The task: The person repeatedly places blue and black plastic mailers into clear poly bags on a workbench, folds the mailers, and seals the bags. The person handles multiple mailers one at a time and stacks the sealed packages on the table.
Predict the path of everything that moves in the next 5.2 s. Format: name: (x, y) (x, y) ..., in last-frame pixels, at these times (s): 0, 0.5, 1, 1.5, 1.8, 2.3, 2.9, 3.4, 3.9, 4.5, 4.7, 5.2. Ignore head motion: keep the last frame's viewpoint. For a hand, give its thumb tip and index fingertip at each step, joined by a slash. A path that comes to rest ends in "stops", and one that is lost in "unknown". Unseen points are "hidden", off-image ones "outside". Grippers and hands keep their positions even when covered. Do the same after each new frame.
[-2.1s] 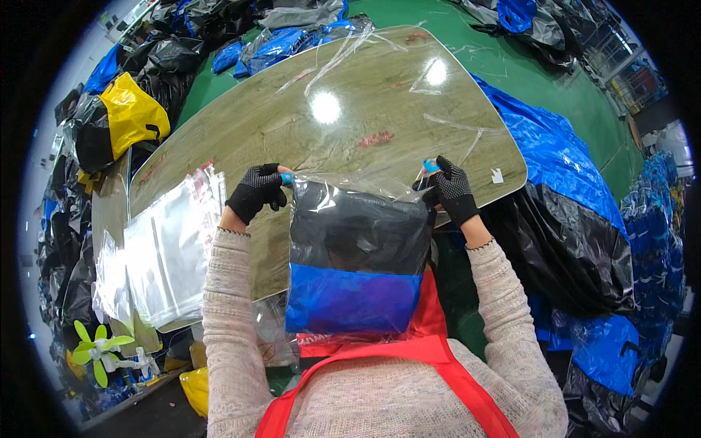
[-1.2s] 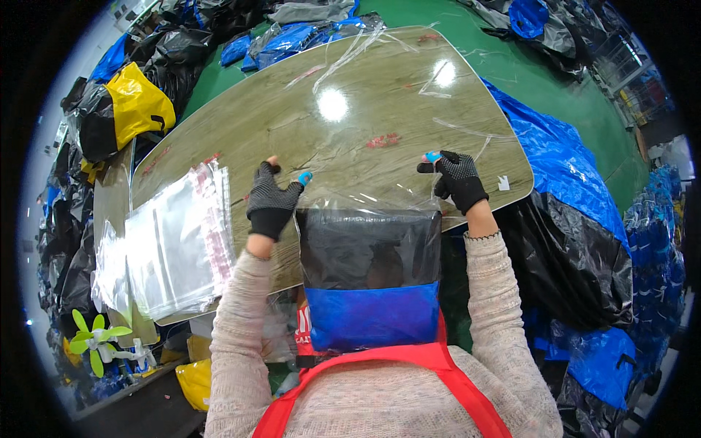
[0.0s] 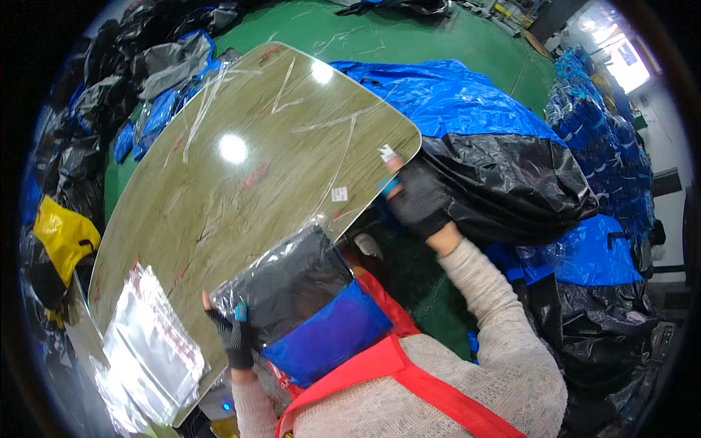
folded blue and black mailer in clear bag: (305, 304) (157, 109) hidden hidden hidden hidden hidden hidden hidden hidden hidden hidden
blue and black plastic mailer: (487, 137) (463, 54) (299, 235) (286, 243) (286, 243) (248, 234) (202, 276) (211, 279) (204, 262) (247, 301) (264, 301) (264, 301)
left hand: (232, 301)/(209, 287) (152, 235)/(163, 216) (93, 413)/(73, 381) (305, 345)/(303, 331) (188, 262)/(175, 240) (129, 334)/(124, 329) (268, 225)/(253, 194) (281, 242)/(267, 211) (293, 248)/(284, 214) (183, 353)/(161, 335) (174, 390)/(158, 383) (212, 340)/(189, 307)
right hand: (388, 182)/(387, 165) (518, 52)/(509, 51) (379, 298)/(365, 288) (302, 325)/(282, 301) (410, 186)/(415, 159) (429, 99)/(435, 96) (326, 167)/(334, 150) (273, 191)/(259, 181) (183, 101)/(186, 74) (364, 239)/(335, 245) (377, 239)/(354, 246) (285, 263)/(253, 218)

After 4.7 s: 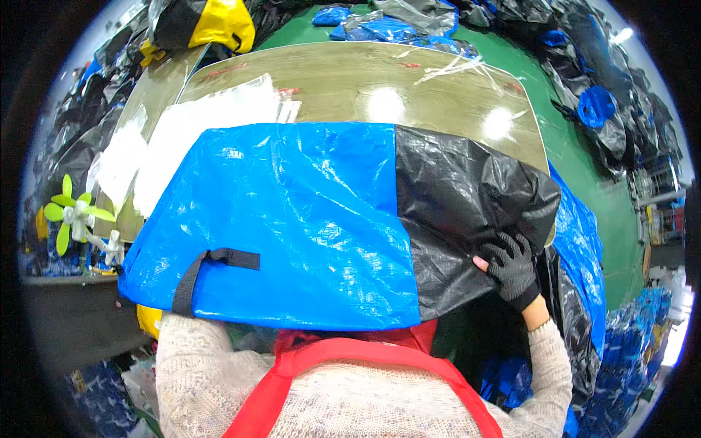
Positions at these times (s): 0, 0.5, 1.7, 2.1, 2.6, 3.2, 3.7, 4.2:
blue and black plastic mailer: (367, 224) (384, 225) (387, 205) (369, 202) (361, 200) (354, 189) (346, 181) (344, 192)
left hand: (188, 200)/(180, 181) (324, 203)/(342, 162) (457, 234)/(473, 218) (229, 253)/(240, 220) (228, 225)/(211, 205) (178, 205)/(184, 189) (215, 219)/(205, 210) (164, 189)/(177, 183)
right hand: (487, 270)/(473, 259) (425, 219)/(441, 170) (459, 192)/(464, 189) (478, 186)/(488, 186) (481, 184)/(492, 182) stops

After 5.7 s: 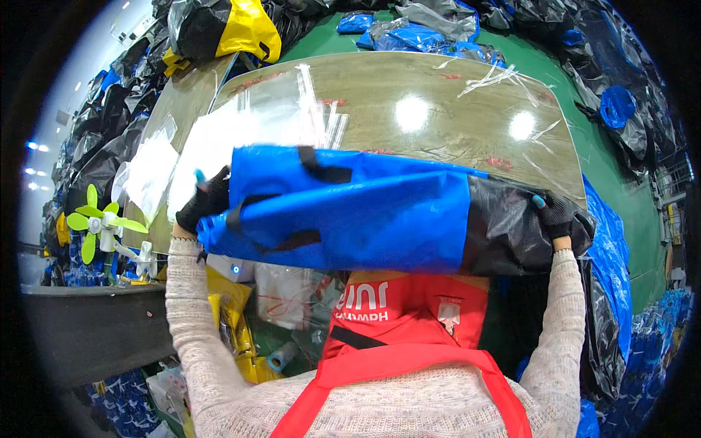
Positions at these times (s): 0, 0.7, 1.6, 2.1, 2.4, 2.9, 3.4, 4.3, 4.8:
blue and black plastic mailer: (400, 217) (424, 225) (455, 226) (462, 219) (466, 222) (458, 219) (439, 226) (423, 214) (492, 212)
left hand: (196, 181)/(241, 168) (266, 307)/(274, 269) (335, 189)/(334, 162) (510, 245)/(515, 202) (532, 257)/(535, 210) (517, 280)/(525, 251) (478, 221)/(485, 191) (283, 194)/(297, 189) (547, 217)/(525, 184)
right hand: (535, 198)/(545, 196) (565, 199)/(571, 193) (538, 202)/(545, 200) (568, 223)/(580, 207) (589, 249)/(592, 249) (503, 251)/(504, 227) (502, 215)/(518, 194) (419, 210)/(427, 183) (424, 237)/(434, 213)

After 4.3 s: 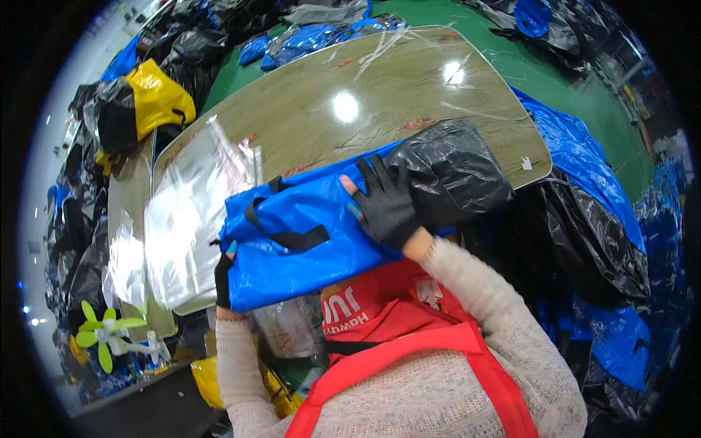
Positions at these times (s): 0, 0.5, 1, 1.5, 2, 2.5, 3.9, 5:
blue and black plastic mailer: (361, 208) (429, 175) (433, 177) (441, 239) (421, 176) (425, 184) (350, 285) (373, 273)
clear poly bag: hidden hidden hidden (204, 217) (176, 236) (289, 204) (287, 187) (339, 188)
clear poly bag: hidden hidden hidden hidden hidden (251, 207) (287, 197) (287, 197)
left hand: (229, 247)/(242, 235) (489, 154)/(454, 132) (471, 181)/(475, 150) (392, 165)/(411, 159) (221, 153)/(203, 147) (322, 237)/(312, 222) (312, 255)/(305, 236) (290, 268)/(277, 251)
right hand: (356, 206)/(352, 177) (374, 229)/(373, 202) (459, 214)/(460, 180) (505, 221)/(510, 195) (471, 192)/(464, 181) (485, 189)/(469, 177) (375, 186)/(369, 187) (411, 278)/(412, 251)

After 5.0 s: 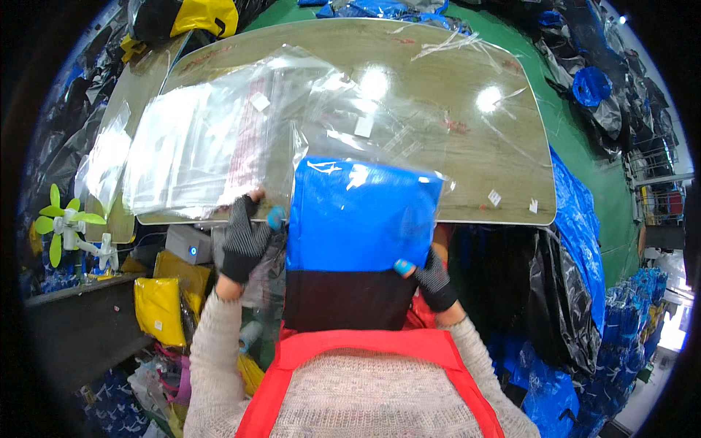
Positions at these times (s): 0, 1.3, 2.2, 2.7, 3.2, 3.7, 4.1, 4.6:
blue and black plastic mailer: (356, 246) (384, 261) (408, 264) (377, 259) (471, 217) (500, 169) (486, 245) (402, 232)
clear poly bag: (367, 148) (397, 220) (388, 251) (378, 246) (573, 334) hidden hidden (433, 202)
left hand: (277, 211)/(269, 189) (346, 300)/(337, 254) (363, 297)/(363, 252) (334, 313)/(332, 269) (425, 243)/(432, 180) (388, 95)/(407, 90) (330, 71)/(362, 92) (362, 101)/(377, 108)
right hand: (393, 266)/(400, 240) (407, 316)/(412, 286) (467, 276)/(458, 256) (409, 322)/(418, 285) (478, 274)/(523, 211) (582, 190)/(582, 177) (607, 214)/(616, 197) (399, 113)/(391, 105)

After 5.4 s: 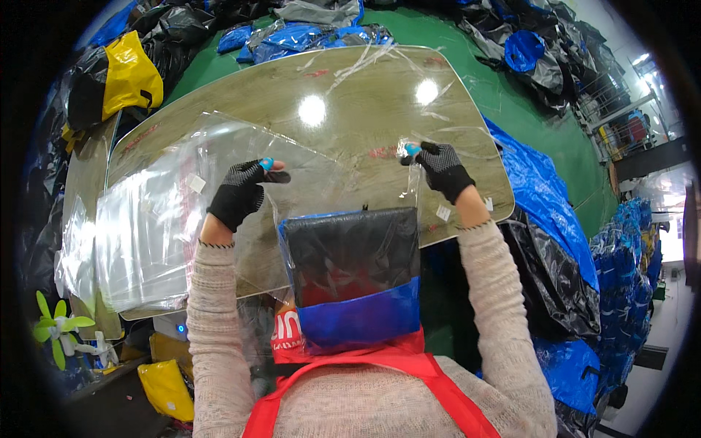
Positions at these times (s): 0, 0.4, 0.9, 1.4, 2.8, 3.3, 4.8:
blue and black plastic mailer: (354, 279) (355, 284) (331, 280) (287, 42) hidden hidden hidden
clear poly bag: (352, 263) (355, 281) (331, 276) (287, 42) hidden hidden hidden
blue and black plastic mailer: (542, 235) (542, 235) (563, 241) (564, 238) (395, 204) (370, 202) (375, 258)
left hand: (267, 164)/(279, 168) (264, 262)/(276, 254) (264, 238)/(262, 220) (272, 162)/(292, 162) (191, 160)/(175, 154) (275, 203)/(269, 158) (140, 272)/(135, 254)
right hand: (432, 140)/(427, 139) (441, 248)/(430, 238) (510, 205)/(513, 197) (554, 208)/(556, 209) (546, 188)/(543, 190) (515, 192)/(528, 183) (469, 296)/(451, 276)

